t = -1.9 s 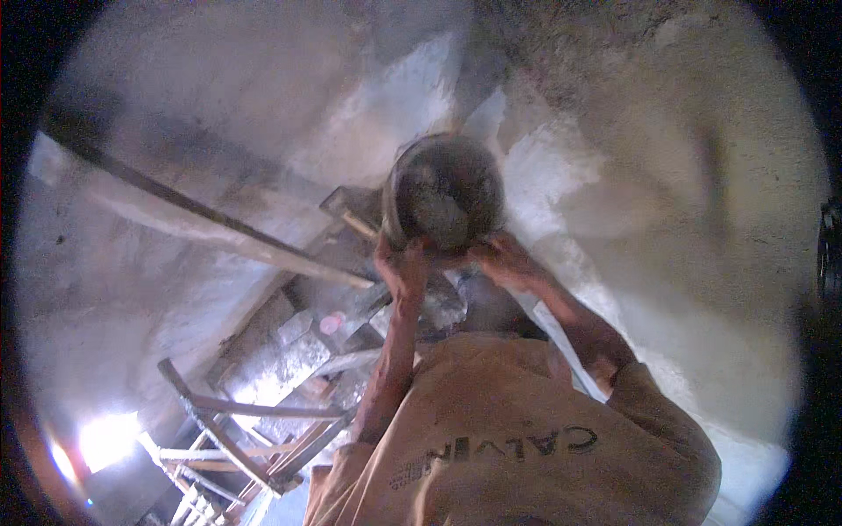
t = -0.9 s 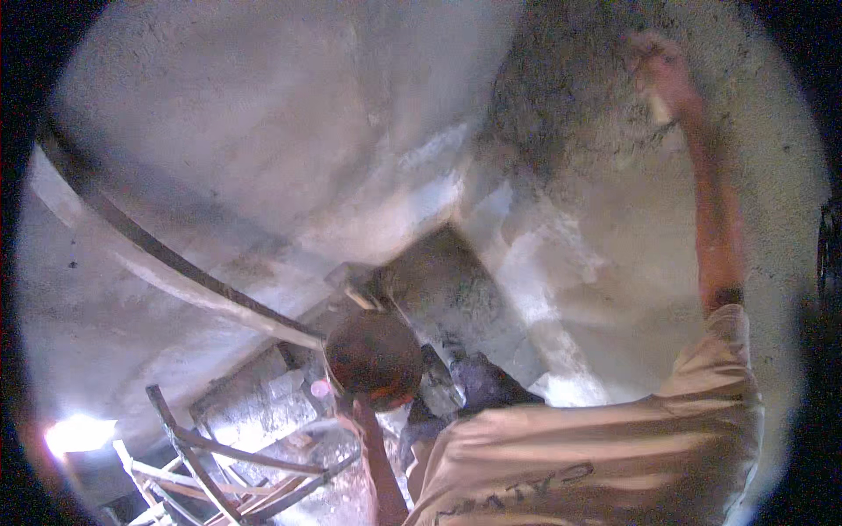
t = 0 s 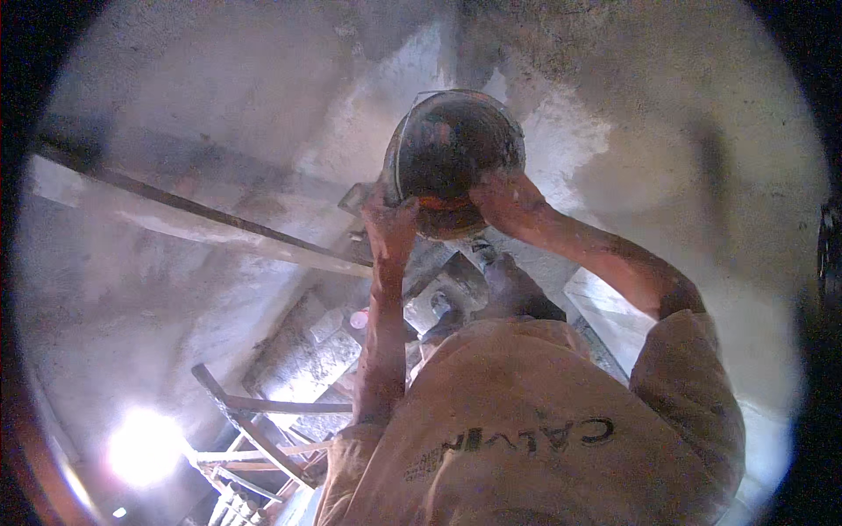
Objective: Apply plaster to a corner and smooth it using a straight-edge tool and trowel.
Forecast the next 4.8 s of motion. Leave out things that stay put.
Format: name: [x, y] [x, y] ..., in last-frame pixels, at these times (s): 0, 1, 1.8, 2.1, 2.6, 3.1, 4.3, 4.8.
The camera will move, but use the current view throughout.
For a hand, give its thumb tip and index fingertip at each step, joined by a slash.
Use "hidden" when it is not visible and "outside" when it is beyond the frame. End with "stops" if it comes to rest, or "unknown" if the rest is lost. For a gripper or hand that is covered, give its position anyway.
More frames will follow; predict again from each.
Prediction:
mortar bucket: [455, 160] [448, 149] [458, 148] [444, 147] [450, 163] [433, 157] [408, 288] [419, 282]
trowel with wooden handle: [476, 174] [467, 151] [481, 165] [477, 140] [482, 172] [468, 171] [615, 37] [567, 326]
left hand: [417, 198]/[406, 181] [413, 192]/[401, 162] [423, 195]/[411, 171] [425, 197]/[406, 169] [426, 205]/[410, 189] [419, 207]/[410, 192] [407, 334]/[397, 331] [400, 303]/[397, 305]
right hand: [488, 201]/[482, 188] [468, 177]/[465, 170] [486, 191]/[484, 177] [480, 164]/[473, 150] [480, 187]/[489, 190] [473, 179]/[478, 196] [616, 16]/[601, 13] [565, 335]/[569, 338]

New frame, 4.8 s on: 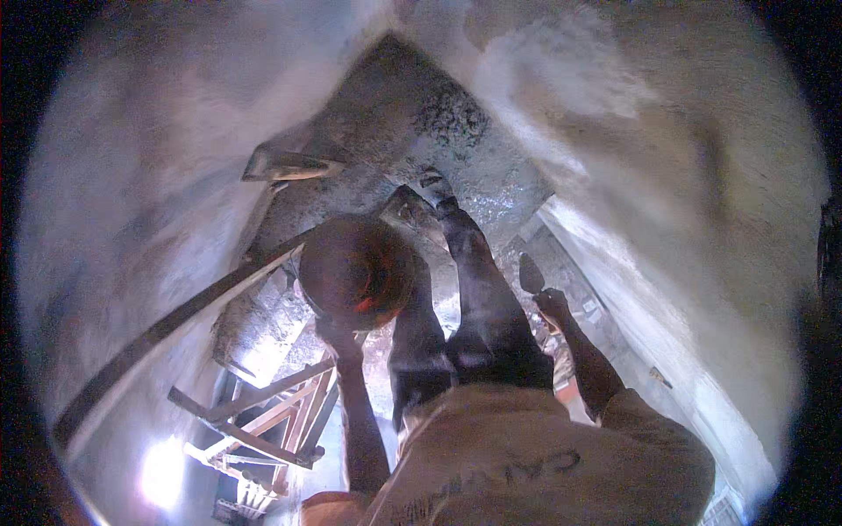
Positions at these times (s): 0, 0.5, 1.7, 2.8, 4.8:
mortar bucket: [357, 272] [368, 222] [359, 123] [381, 123] [363, 128]
trowel with wooden handle: [537, 287] [466, 191] [454, 151] [479, 135] [452, 153]
left hand: [337, 310]/[336, 304] [363, 252]/[348, 250] [343, 155]/[336, 148] [370, 137]/[360, 137] [355, 162]/[351, 154]
right hand: [535, 298]/[539, 299] [471, 200]/[475, 203] [452, 159]/[459, 158] [477, 143]/[487, 144] [454, 157]/[461, 153]

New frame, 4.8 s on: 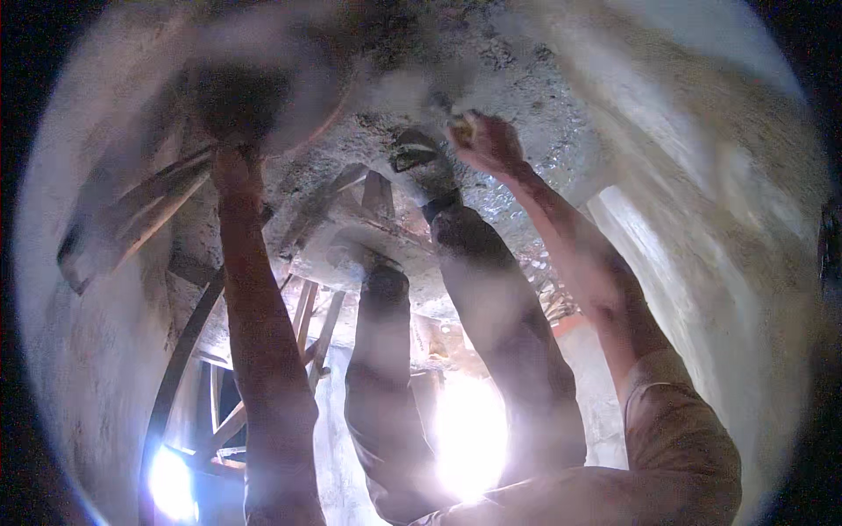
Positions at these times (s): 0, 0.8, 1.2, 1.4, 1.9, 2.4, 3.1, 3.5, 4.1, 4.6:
mortar bucket: [270, 79] [284, 77] [289, 79] [296, 63] [272, 92] [297, 79] [261, 99] [265, 112] [287, 88] [288, 85]
trowel with wooden handle: [450, 116] [506, 13] [485, 13] [450, 18] [438, 54] outside [408, 53] [425, 67] [428, 76] [503, 26]
left hand: [260, 152]/[253, 133] [266, 145]/[257, 130] [255, 117]/[253, 106] [261, 125]/[259, 120] [254, 138]/[249, 131] [285, 148]/[268, 125] [257, 162]/[248, 153] [273, 173]/[257, 154] [282, 154]/[269, 137] [268, 144]/[263, 129]
right hand: [453, 127]/[466, 115] [491, 34]/[495, 17] [494, 37]/[497, 24] [445, 49]/[448, 44] [435, 58]/[446, 64] outside [400, 73]/[413, 68] [430, 65]/[424, 80] [425, 83]/[433, 66] [484, 41]/[515, 31]

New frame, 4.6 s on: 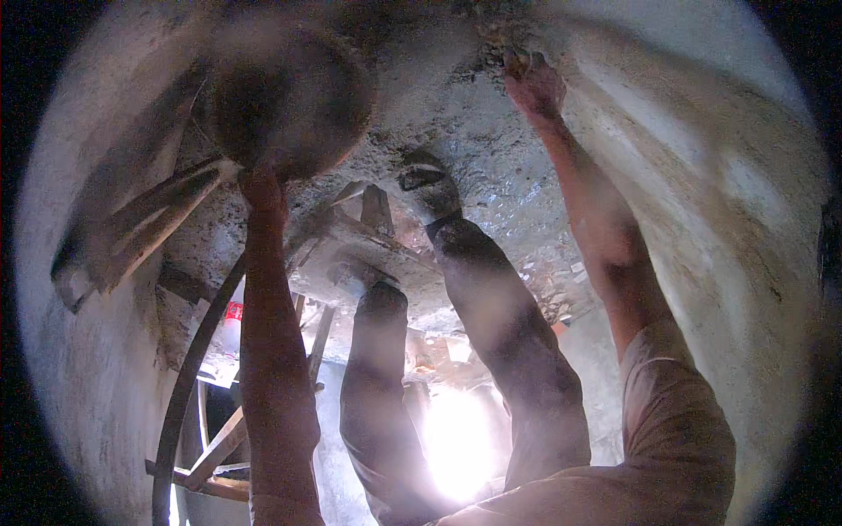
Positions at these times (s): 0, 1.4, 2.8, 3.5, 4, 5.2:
mortar bucket: [289, 100] [299, 100] [275, 111] [285, 104] [280, 108] [296, 103]
trowel with wooden handle: [510, 53] [536, 82] [459, 76] [521, 73] [537, 105] [419, 143]
left hand: [268, 161]/[262, 145] [278, 146]/[272, 146] [258, 164]/[254, 159] [267, 156]/[258, 155] [256, 160]/[254, 153] [317, 216]/[326, 208]
right hand: [493, 67]/[521, 58] [535, 94]/[546, 78] [464, 77]/[456, 86] [517, 87]/[538, 86] [536, 124]/[551, 119] [443, 161]/[444, 144]

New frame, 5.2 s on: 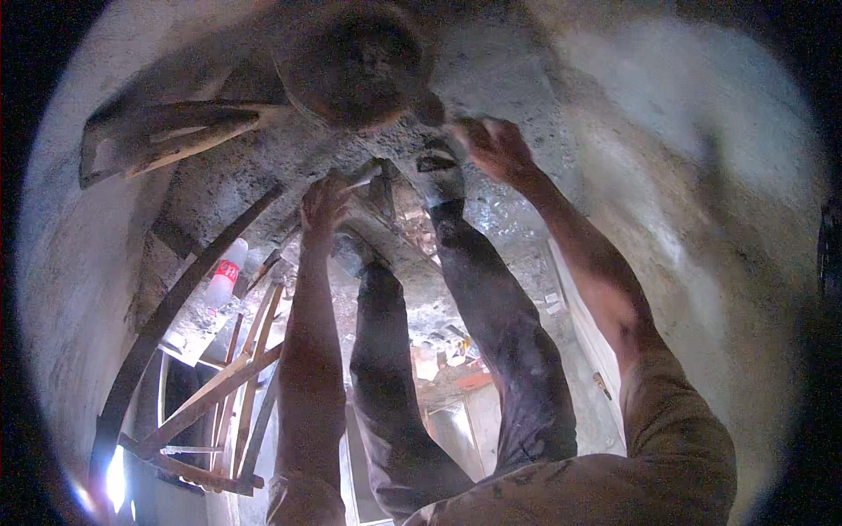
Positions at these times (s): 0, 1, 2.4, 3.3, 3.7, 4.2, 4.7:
mortar bucket: [353, 66] [335, 219] [346, 230] [333, 213] [336, 217] [332, 216] [364, 212]
trowel with wooden handle: [445, 121] [456, 90] [449, 32] [332, 19] outside [442, 7] [489, 34]
left hand: [332, 177]/[339, 176] [325, 272]/[328, 261] [336, 287]/[326, 282] [327, 269]/[321, 272] [327, 275]/[321, 281] [325, 272]/[320, 272] [348, 267]/[344, 263]
right hand: [462, 138]/[464, 125] [454, 112]/[466, 106] [425, 48]/[429, 38] outside outside outside [474, 10]/[465, 14]

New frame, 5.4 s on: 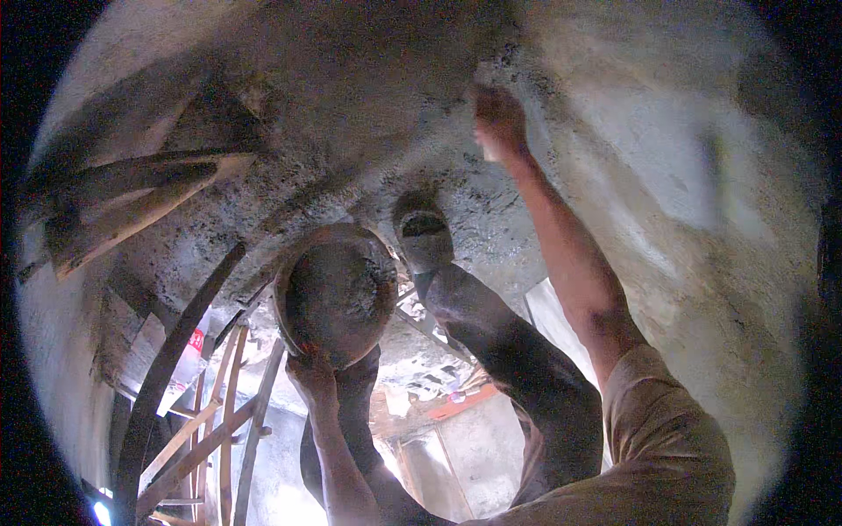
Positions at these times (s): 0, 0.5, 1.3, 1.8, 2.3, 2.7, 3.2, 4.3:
mortar bucket: [337, 296] [339, 303] [341, 336] [364, 170] [382, 175] stops
trowel with wooden handle: [484, 105] [481, 91] [414, 302] [453, 250] [402, 195] [405, 208] stops
plastic bottle with red label: [195, 342] [195, 342] [195, 342] [195, 342] [195, 342] [192, 348] [228, 361] [372, 354]
left hand: [317, 346]/[304, 340] [307, 349]/[296, 350] [341, 340]/[339, 320] [340, 204]/[323, 191] [284, 313]/[291, 313] [194, 359]/[197, 364] [238, 390]/[237, 385] [392, 320]/[371, 282]
right hand: [468, 100]/[475, 102] [479, 82]/[489, 71] [435, 316]/[446, 292] [469, 300]/[476, 266] [409, 219]/[421, 186] [540, 370]/[551, 351] [364, 398]/[360, 361] [360, 343]/[359, 292]

